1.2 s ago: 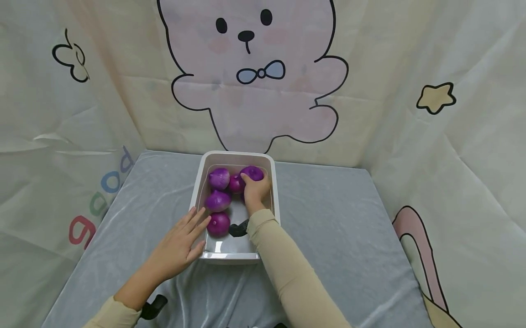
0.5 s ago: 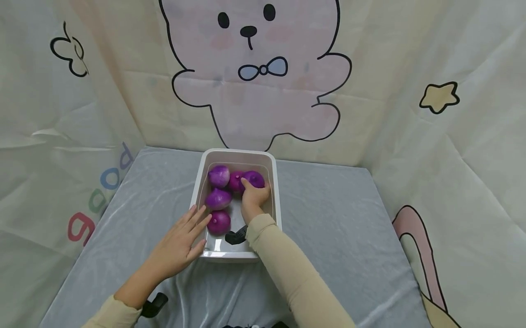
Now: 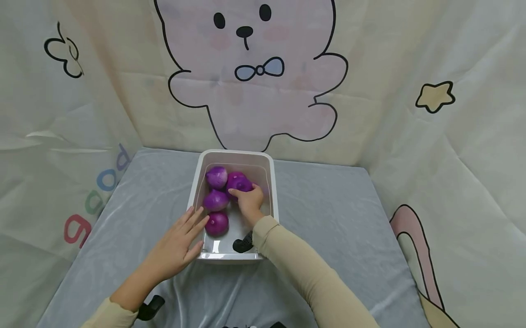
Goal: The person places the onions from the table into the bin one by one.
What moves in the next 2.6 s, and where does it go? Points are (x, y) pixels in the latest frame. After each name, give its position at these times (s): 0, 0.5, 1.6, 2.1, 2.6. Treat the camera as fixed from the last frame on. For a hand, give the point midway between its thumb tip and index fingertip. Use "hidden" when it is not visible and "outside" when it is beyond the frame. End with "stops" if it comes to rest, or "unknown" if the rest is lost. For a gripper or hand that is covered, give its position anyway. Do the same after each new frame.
purple onion: (241, 186) (230, 196) (220, 195) stops
purple onion: (215, 200) (217, 211) (217, 218) stops
magenta onion: (216, 224) (215, 239) stops
right hand: (244, 187) (235, 196) (238, 186) (299, 204) (341, 243)

